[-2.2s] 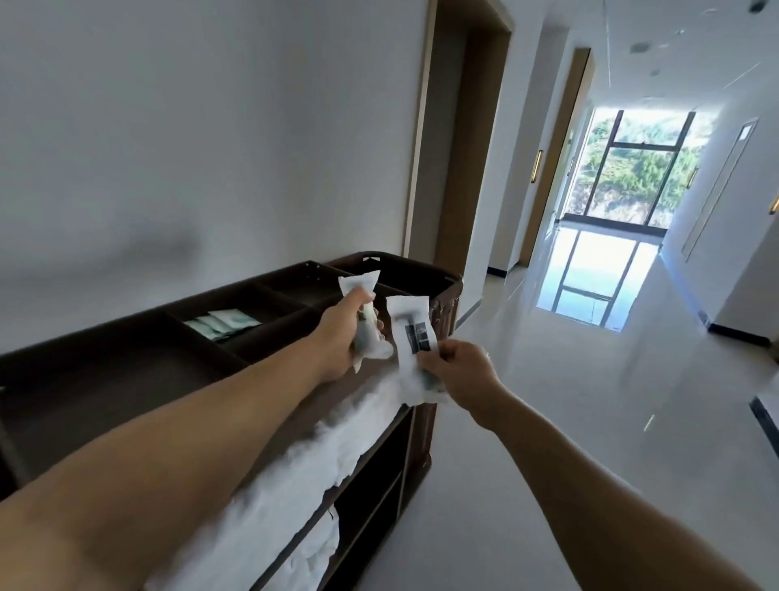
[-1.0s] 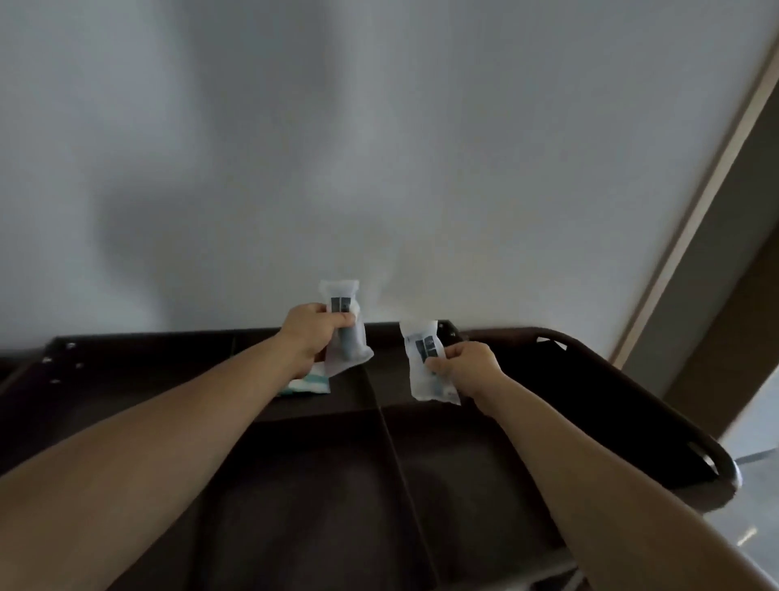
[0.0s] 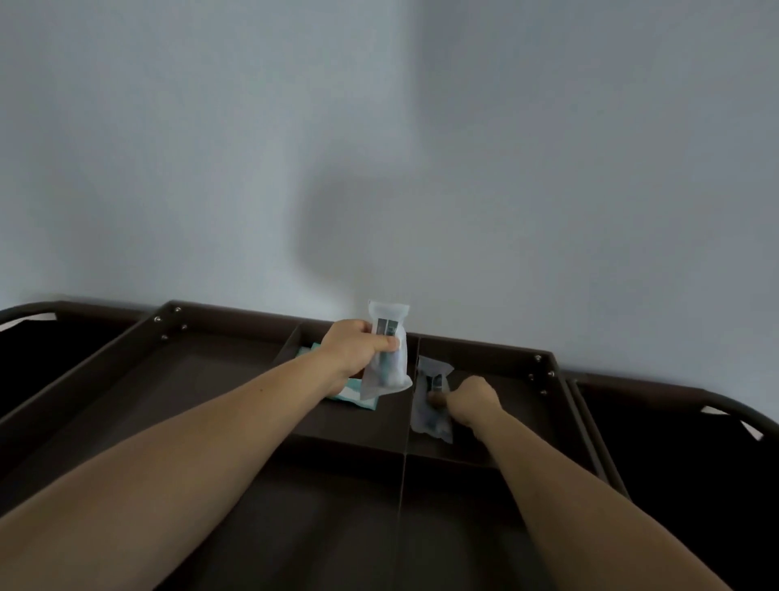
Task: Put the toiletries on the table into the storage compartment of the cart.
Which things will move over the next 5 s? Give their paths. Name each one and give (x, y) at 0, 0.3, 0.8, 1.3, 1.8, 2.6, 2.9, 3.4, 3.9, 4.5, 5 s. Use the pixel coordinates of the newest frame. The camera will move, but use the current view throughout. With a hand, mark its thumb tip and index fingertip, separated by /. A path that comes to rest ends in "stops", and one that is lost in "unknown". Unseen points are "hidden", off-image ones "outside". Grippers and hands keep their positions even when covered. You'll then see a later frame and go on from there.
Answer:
small white toiletry pouch with dark label: (387, 350) (402, 345) (440, 339) (462, 399) (464, 400) hidden hidden hidden hidden hidden hidden
left hand: (397, 341)/(389, 338) (412, 337)/(402, 336) (451, 328)/(442, 333) (399, 320)/(398, 320) (371, 342)/(363, 349) outside outside outside outside outside outside
right hand: (433, 396)/(450, 407) (439, 377)/(448, 387) (443, 358)/(451, 358) (463, 415)/(474, 419) (473, 399)/(496, 394) outside outside outside outside outside outside/(15, 429)

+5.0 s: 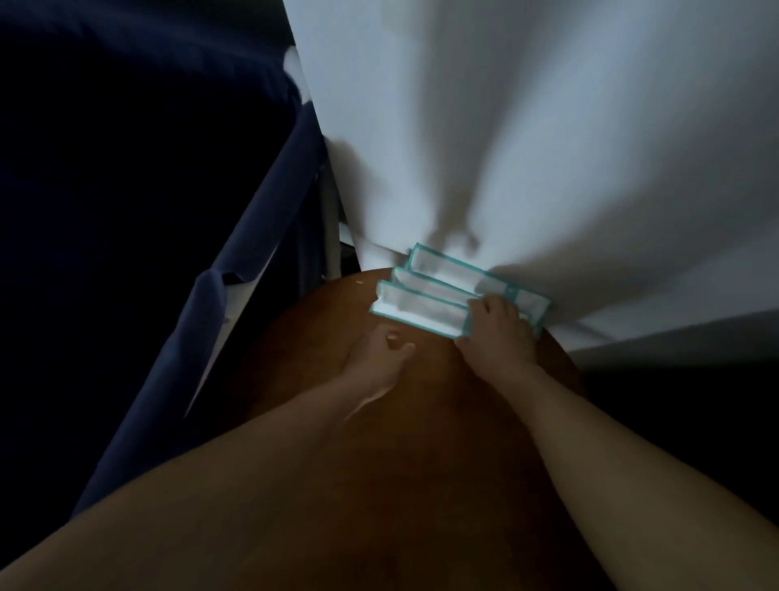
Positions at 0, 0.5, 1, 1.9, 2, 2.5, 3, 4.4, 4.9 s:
long white packet with teal edges: (438, 316) (409, 344) (389, 363) outside hidden hidden hidden hidden hidden
long white packet with teal edges: (446, 291) (446, 291) (440, 329) outside hidden hidden hidden hidden hidden
left hand: (417, 348)/(398, 341) (417, 335)/(417, 346) (390, 357)/(387, 351) outside unknown
right hand: (462, 334)/(473, 308) (422, 371)/(436, 365) (461, 354)/(474, 339) outside unknown

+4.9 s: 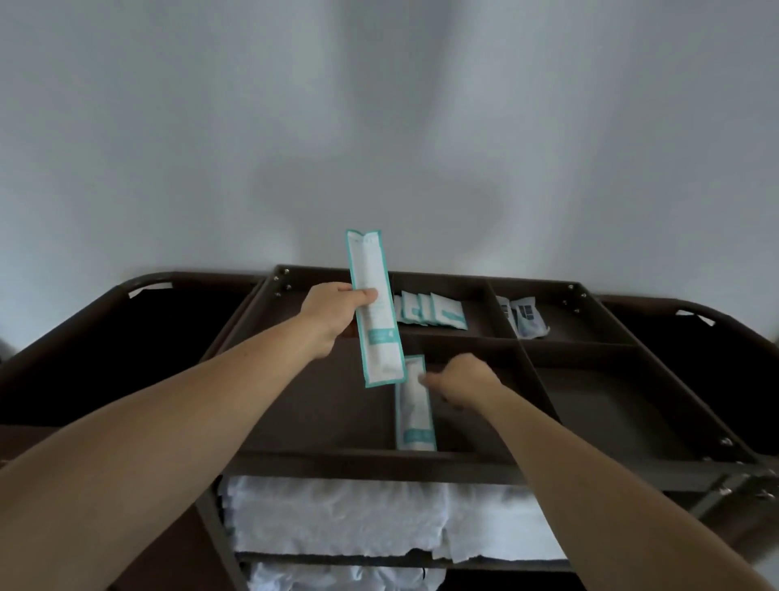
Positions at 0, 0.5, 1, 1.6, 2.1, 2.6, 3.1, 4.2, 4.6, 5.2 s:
long white packet with teal edges: (375, 308) (444, 348) (446, 404) stops
long white packet with teal edges: hidden hidden hidden hidden hidden (57, 423) (57, 423) (75, 418) (68, 429) (37, 434)
left hand: (375, 293)/(371, 294) (420, 317)/(422, 327) (385, 315)/(385, 326) (326, 341)/(320, 350) outside outside outside (39, 431)/(43, 437) (59, 430)/(57, 442) (45, 427)/(46, 430)
right hand: (417, 374)/(442, 394) (440, 361)/(452, 366) (439, 428)/(458, 428) (388, 385)/(412, 360) (42, 431)/(91, 372) outside outside (89, 418)/(104, 411) (67, 442)/(87, 435) (99, 409)/(110, 404)

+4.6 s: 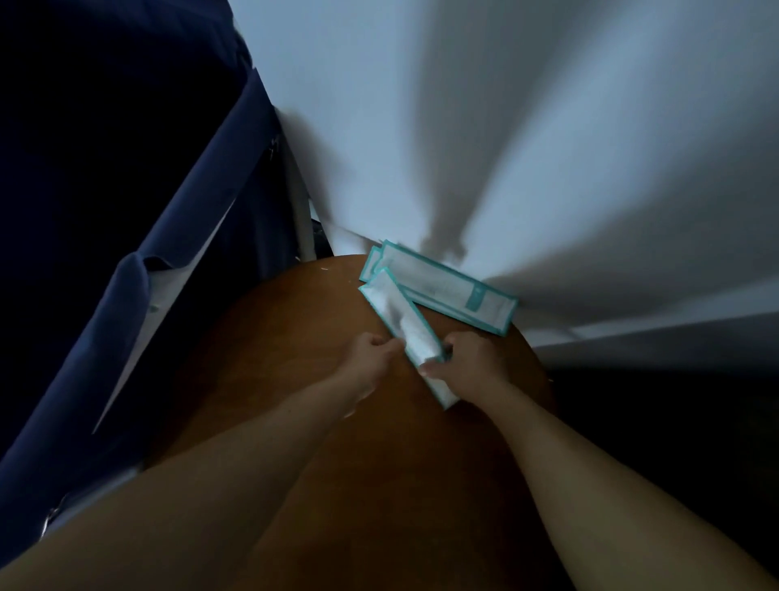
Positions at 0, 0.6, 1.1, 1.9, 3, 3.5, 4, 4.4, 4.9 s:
long white packet with teal edges: (411, 336) (367, 331) (355, 344) hidden hidden hidden hidden hidden hidden
long white packet with teal edges: hidden (420, 286) (417, 334) hidden hidden hidden hidden hidden hidden
left hand: (402, 340)/(394, 350) (377, 322)/(377, 325) (365, 330)/(366, 332) (472, 558)/(461, 472) unknown
right hand: (419, 368)/(441, 359) (450, 306)/(459, 295) (429, 346)/(441, 330) outside unknown

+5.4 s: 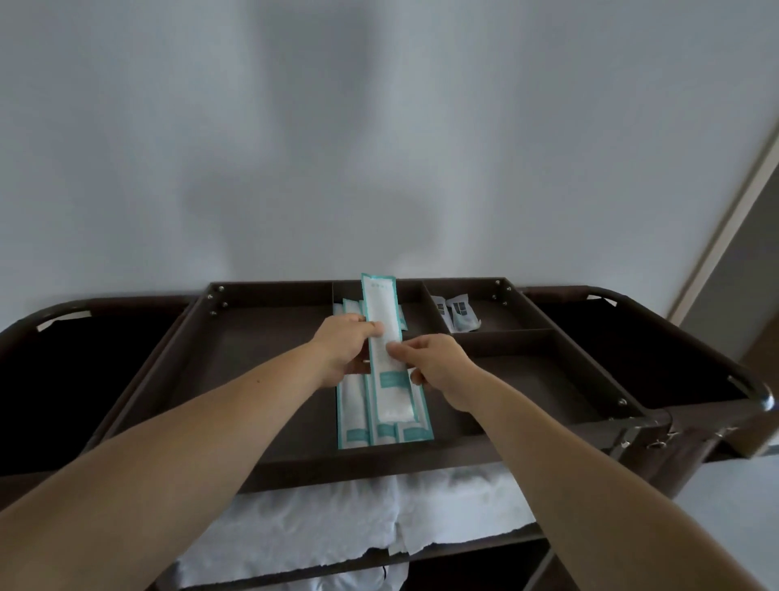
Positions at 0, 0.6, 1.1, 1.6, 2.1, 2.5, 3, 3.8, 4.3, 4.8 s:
long white packet with teal edges: (388, 349) (429, 396) stops
left hand: (381, 330)/(384, 331) (355, 340)/(360, 346) (331, 339)/(335, 345) (106, 397)/(104, 391) outside outside outside outside outside outside
right hand: (387, 347)/(392, 358) (433, 407)/(439, 409) (443, 397)/(444, 395) (210, 395)/(239, 366) outside outside outside outside outside outside/(8, 465)

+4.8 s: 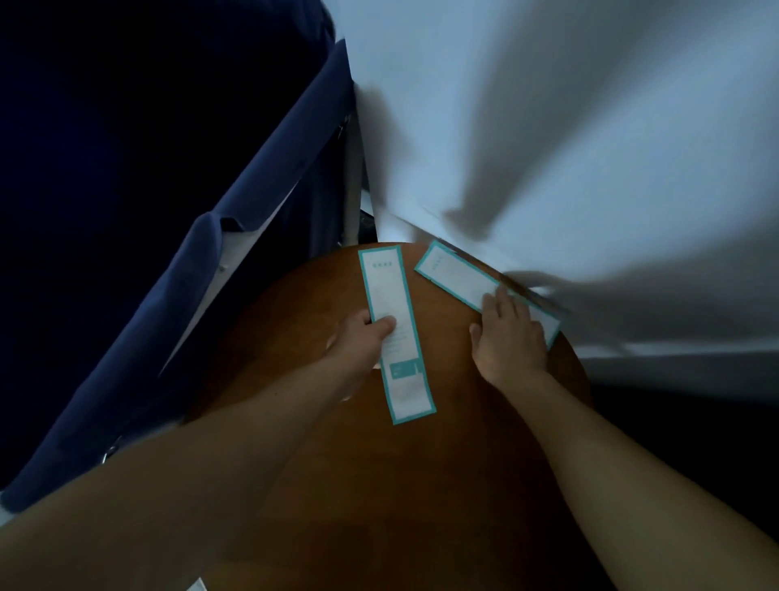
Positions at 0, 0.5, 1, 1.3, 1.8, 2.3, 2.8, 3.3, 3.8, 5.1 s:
flat long white packet with teal edges: (397, 334) (392, 347) (338, 393) outside hidden hidden hidden hidden hidden hidden
flat long white packet with teal edges: (487, 292) (471, 330) (459, 398) outside hidden hidden hidden hidden hidden hidden
left hand: (393, 316)/(396, 321) (389, 329)/(391, 334) (337, 371)/(336, 359) unknown
right hand: (475, 321)/(488, 296) (466, 352)/(487, 339) (446, 409)/(446, 406) outside unknown

